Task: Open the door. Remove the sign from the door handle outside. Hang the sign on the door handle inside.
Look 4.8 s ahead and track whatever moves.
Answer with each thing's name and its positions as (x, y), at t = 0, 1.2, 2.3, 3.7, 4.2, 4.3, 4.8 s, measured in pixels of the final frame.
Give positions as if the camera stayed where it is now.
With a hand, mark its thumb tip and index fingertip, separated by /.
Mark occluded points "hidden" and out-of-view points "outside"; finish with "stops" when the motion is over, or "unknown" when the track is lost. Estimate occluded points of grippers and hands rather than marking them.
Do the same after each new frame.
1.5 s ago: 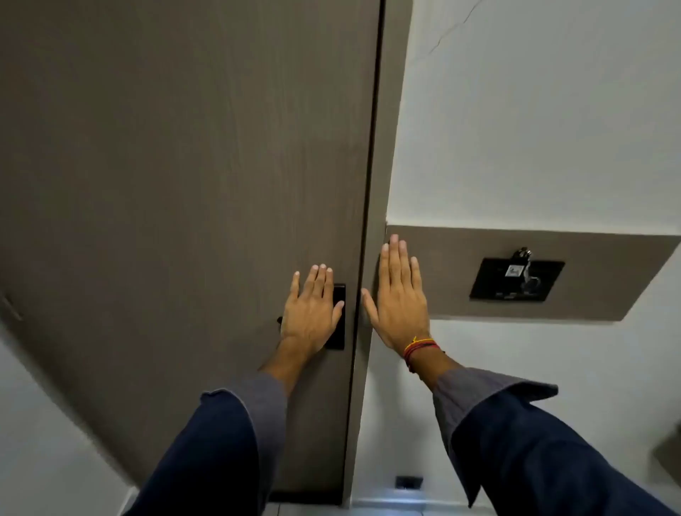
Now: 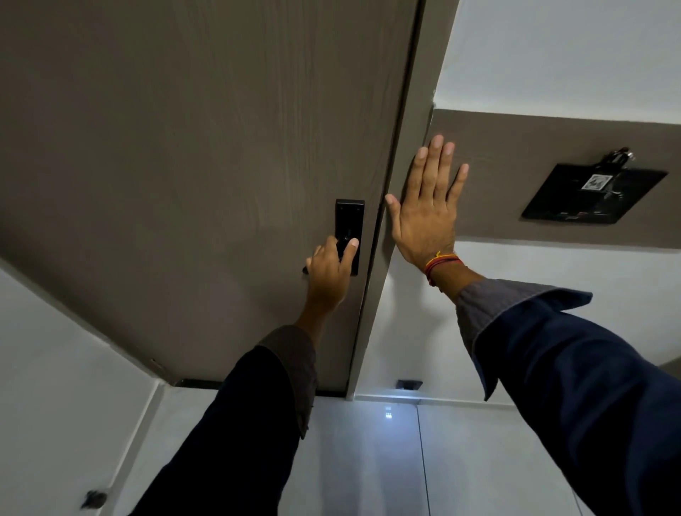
brown wooden door with black lever handles: (223, 191) (208, 229) (136, 333) (133, 340) stops
white do-not-disturb hanger sign: hidden (378, 291) (292, 390) (364, 372) (526, 378) (571, 384) outside
left hand: (350, 241)/(344, 257) (344, 308)/(299, 294) (259, 480)/(209, 439) (393, 399)/(333, 388) (545, 378)/(541, 389) (591, 378)/(591, 386) outside
right hand: (392, 187)/(429, 149) (435, 211)/(463, 152) (296, 364)/(271, 320) (353, 319)/(362, 332) (571, 317)/(577, 338) (622, 331)/(628, 346) outside

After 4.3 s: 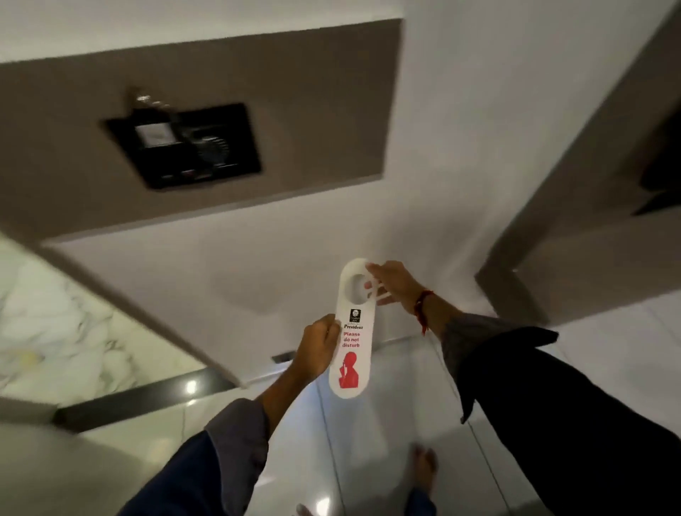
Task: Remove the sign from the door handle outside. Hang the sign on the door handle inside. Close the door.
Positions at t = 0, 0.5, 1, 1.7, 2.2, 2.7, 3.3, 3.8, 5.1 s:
brown wooden door with black lever handles: (53, 463) (53, 463) (53, 463) (53, 463) (53, 463) (53, 463) outside outside outside
white do-not-disturb hanger sign: (353, 328) (535, 303) (551, 291) (561, 288) (561, 288) hidden hidden hidden hidden
left hand: (341, 323)/(346, 330) (538, 284)/(532, 296) (566, 273)/(553, 275) (518, 260)/(520, 255) (277, 288)/(261, 268) outside outside outside (10, 256)/outside
right hand: (367, 268)/(372, 281) (558, 308)/(556, 299) (573, 286)/(582, 282) (556, 259)/(553, 253) (288, 253)/(279, 236) unknown

